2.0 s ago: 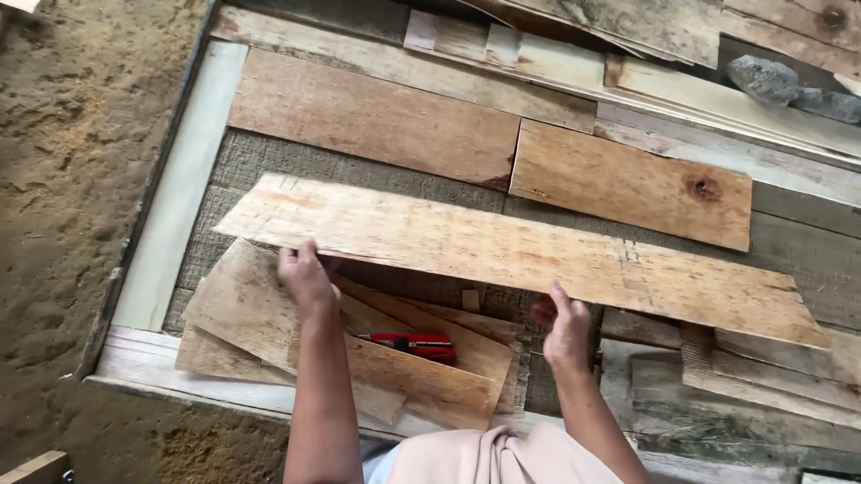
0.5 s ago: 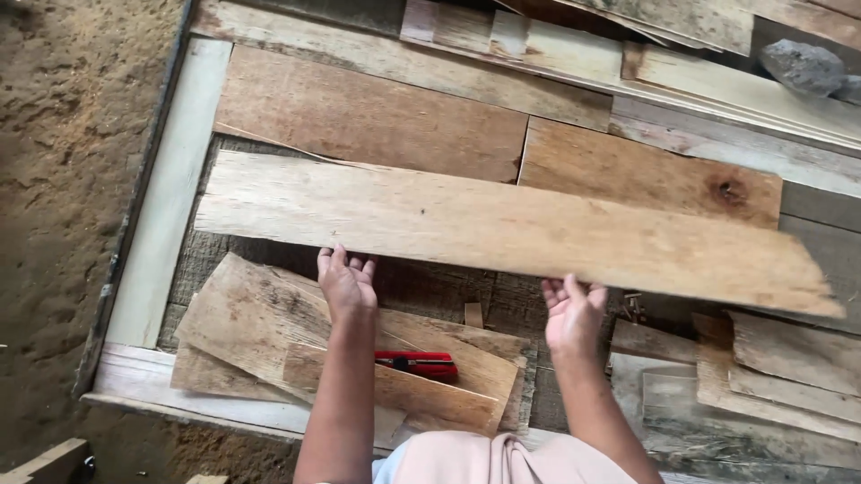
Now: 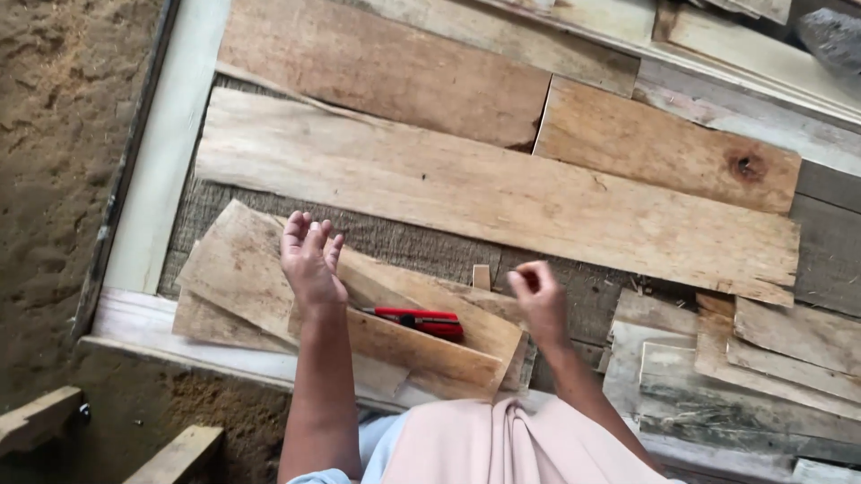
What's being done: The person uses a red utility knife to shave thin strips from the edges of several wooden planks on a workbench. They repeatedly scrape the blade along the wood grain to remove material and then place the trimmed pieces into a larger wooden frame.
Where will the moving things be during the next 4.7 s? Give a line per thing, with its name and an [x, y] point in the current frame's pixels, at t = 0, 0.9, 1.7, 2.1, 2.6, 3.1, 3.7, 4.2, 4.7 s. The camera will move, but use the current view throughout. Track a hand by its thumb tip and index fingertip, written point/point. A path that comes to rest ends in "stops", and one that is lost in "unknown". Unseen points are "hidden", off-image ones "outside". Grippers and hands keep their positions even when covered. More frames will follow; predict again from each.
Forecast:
red utility knife: [420, 320] [414, 285] [422, 261] [536, 245] [661, 374] outside [724, 378] [740, 400] outside
stack of brown veneer offcuts: [350, 316] [341, 338] [326, 323] [245, 305] [681, 347] outside outside outside outside
pile of weathered veneer sheets: [740, 376] [740, 376] [740, 376] [740, 376] [740, 376] [740, 376] outside outside outside
wide veneer piece with dark grain: [269, 280] [282, 279] [250, 260] [149, 264] [583, 276] outside outside outside outside
narrow orange-brown veneer strip: [400, 350] [394, 335] [380, 331] [331, 331] [693, 393] outside outside outside outside
left hand: [318, 225]/[299, 214] [353, 358]/[329, 359] [352, 319]/[351, 311] [303, 311]/[289, 293] [600, 349]/[594, 329] outside [615, 335]/[593, 319] [650, 337]/[631, 324] [849, 396]/[839, 349]
right hand: [509, 276]/[517, 271] [404, 319]/[418, 287] [415, 290]/[423, 267] [511, 258]/[528, 264] [686, 381]/[695, 360] outside [738, 393]/[743, 375] [736, 408]/[751, 396] outside

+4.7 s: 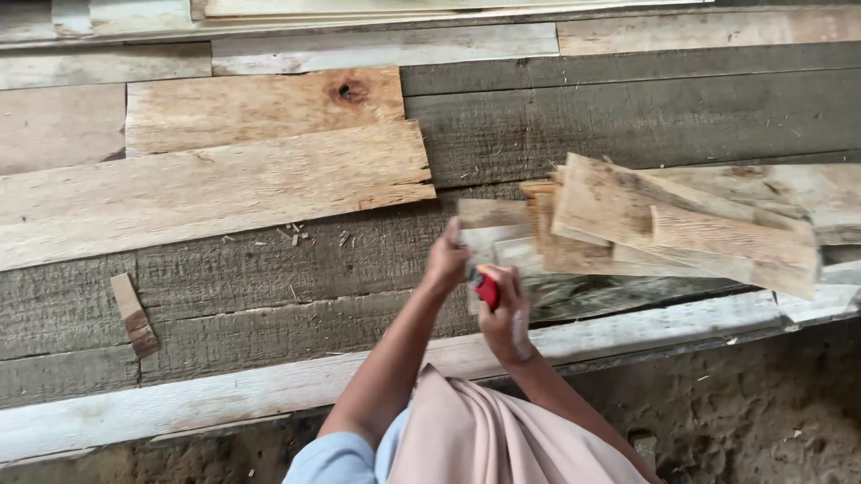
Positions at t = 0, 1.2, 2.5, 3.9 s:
long pale veneer plank: [161, 198] [144, 217] [241, 263] [241, 263]
red utility knife: [487, 288] [455, 217] [524, 241] [663, 236]
stack of brown veneer offcuts: [679, 226] [691, 218] [691, 218] [723, 218]
pile of weathered veneer sheets: [727, 215] [811, 199] stops
wide veneer piece with dark grain: [639, 215] [677, 205] [677, 205] [660, 205]
narrow orange-brown veneer strip: [733, 239] hidden [781, 231] outside
left hand: [479, 258]/[468, 219] [233, 249]/[237, 249] [479, 274]/[481, 274] [610, 203]/[599, 202]
right hand: [486, 290]/[480, 267] [433, 219]/[437, 218] [521, 258]/[535, 246] [642, 231]/[652, 237]

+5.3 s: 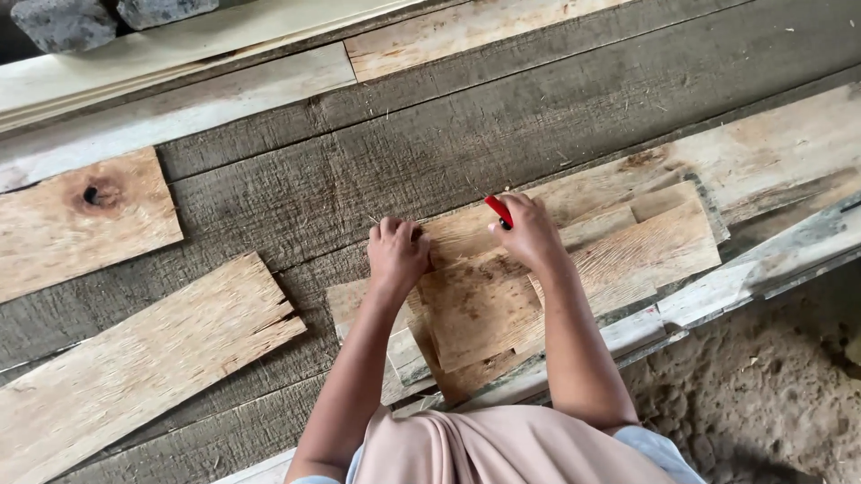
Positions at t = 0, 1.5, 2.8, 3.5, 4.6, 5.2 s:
long pale veneer plank: [67, 407] [67, 407] [67, 407] [67, 407] outside [61, 353]
red utility knife: [499, 210] [423, 240] [449, 234] [429, 222] [292, 272] [392, 237]
stack of brown veneer offcuts: [572, 282] [622, 300] stops
pile of weathered veneer sheets: [632, 202] [605, 214] [615, 219] [586, 232] [539, 289] [539, 289]
wide veneer piece with dark grain: [518, 302] [604, 326] stops
narrow orange-brown veneer strip: [632, 262] [674, 282] stops
left hand: [427, 240]/[414, 229] [393, 278]/[401, 272] [403, 255]/[412, 240] [348, 305]/[331, 283] [220, 392]/[204, 398] [134, 396]/[130, 397]
right hand: [492, 231]/[498, 206] [419, 265]/[445, 264] [444, 255]/[450, 238] [438, 247]/[440, 228] [275, 292]/[288, 280] [369, 254]/[381, 248]

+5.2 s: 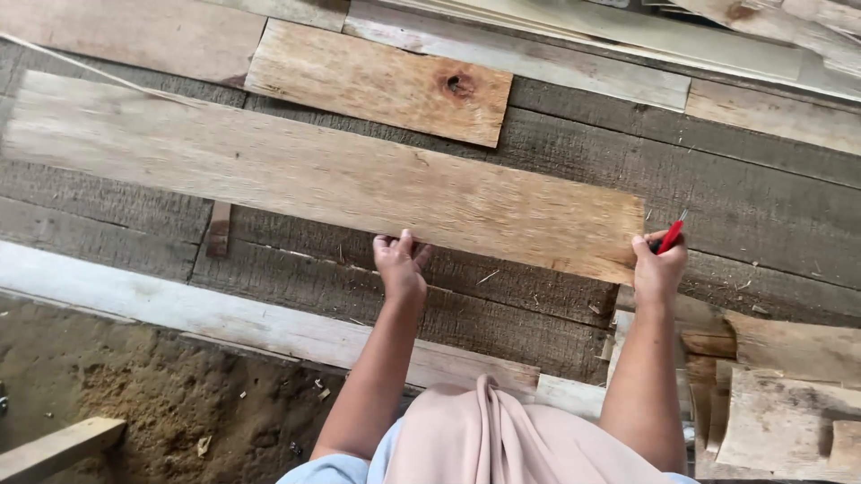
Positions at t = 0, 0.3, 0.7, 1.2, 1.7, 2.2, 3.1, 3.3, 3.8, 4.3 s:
long pale veneer plank: [330, 175] [369, 176] [374, 169] [383, 167] [379, 169] [380, 167] [398, 170] stops
red utility knife: [670, 237] [595, 239] [529, 249] [548, 244] [551, 242] [549, 242] [590, 288] [657, 318] [732, 358] [741, 346]
wide veneer piece with dark grain: [800, 423] [800, 423] [800, 423] [800, 423] [800, 423] [800, 423] [800, 423] [800, 423] outside outside
left hand: [406, 232]/[391, 232] [425, 227]/[419, 224] [430, 220]/[425, 218] [441, 220]/[435, 219] [444, 220]/[439, 221] [444, 218]/[439, 221] [541, 266]/[533, 252] [616, 317]/[618, 305] [717, 378]/[706, 372] [724, 360]/[716, 351]
right hand: [635, 239]/[650, 240] [584, 242]/[593, 240] [521, 261]/[537, 249] [536, 256]/[552, 247] [540, 256]/[557, 244] [540, 255]/[556, 245] [587, 305]/[596, 293] [662, 341]/[667, 330] [724, 375]/[741, 364] [728, 361]/[747, 353]

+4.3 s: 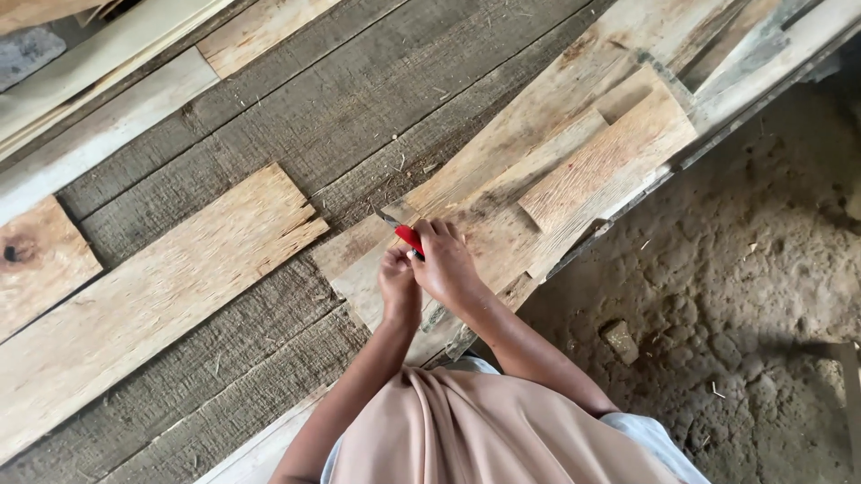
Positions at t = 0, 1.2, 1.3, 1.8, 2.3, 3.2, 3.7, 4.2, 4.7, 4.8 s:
red utility knife: [409, 237] [387, 255] [375, 262] [224, 268] outside outside outside outside outside outside
wide veneer piece with dark grain: [504, 226] [396, 254] [383, 253] [185, 355] outside outside outside outside outside outside
narrow orange-brown veneer strip: [608, 159] [515, 225] [513, 223] [372, 268] [177, 435] outside outside outside outside outside
left hand: [420, 252]/[413, 249] [285, 275]/[263, 253] [277, 283]/[255, 262] [86, 453]/[57, 446] outside outside outside outside outside outside
right hand: [412, 257]/[417, 238] [416, 256]/[397, 249] [405, 259]/[386, 254] [229, 287]/[225, 276] outside outside outside outside outside outside

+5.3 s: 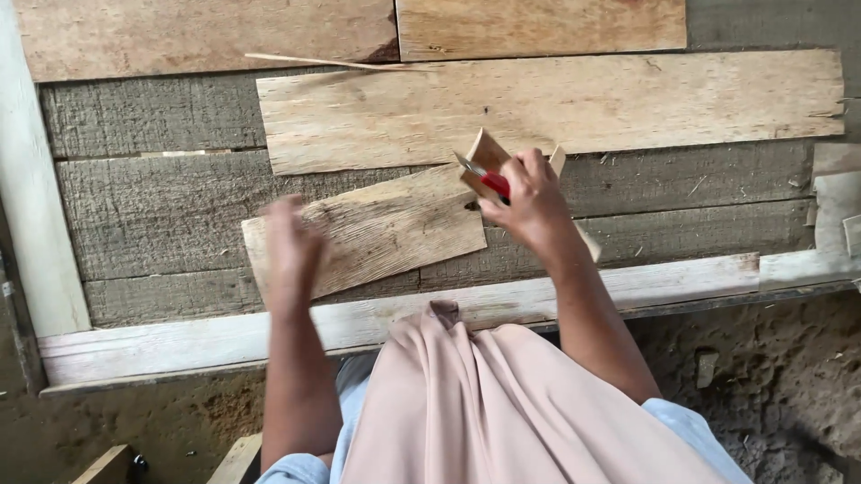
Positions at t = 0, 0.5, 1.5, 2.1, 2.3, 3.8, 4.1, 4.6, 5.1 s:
red utility knife: [494, 181] [452, 236] [446, 279] [445, 292] [443, 291] [506, 247] [436, 264] stops
wide veneer piece with dark grain: [370, 231] [370, 231] [370, 231] [370, 231] [370, 231] [354, 155] [348, 204] [348, 221] [367, 216]
narrow orange-brown veneer strip: [531, 195] [404, 184] [443, 209] [451, 217] [452, 220] [525, 160] [438, 193] stops
left hand: [312, 241]/[303, 201] [412, 195]/[409, 187] [438, 225]/[432, 186] [449, 235]/[437, 184] [449, 235]/[436, 185] [297, 185]/[263, 184] [301, 250]/[307, 248] [307, 269]/[314, 266] [375, 232]/[370, 214]
right hand: [485, 205]/[508, 185] [433, 270]/[462, 240] [437, 299]/[469, 278] [441, 306]/[469, 282] [443, 309]/[466, 279] [479, 243]/[511, 240] [432, 279]/[455, 261] [435, 282]/[459, 263] [436, 284]/[462, 263]

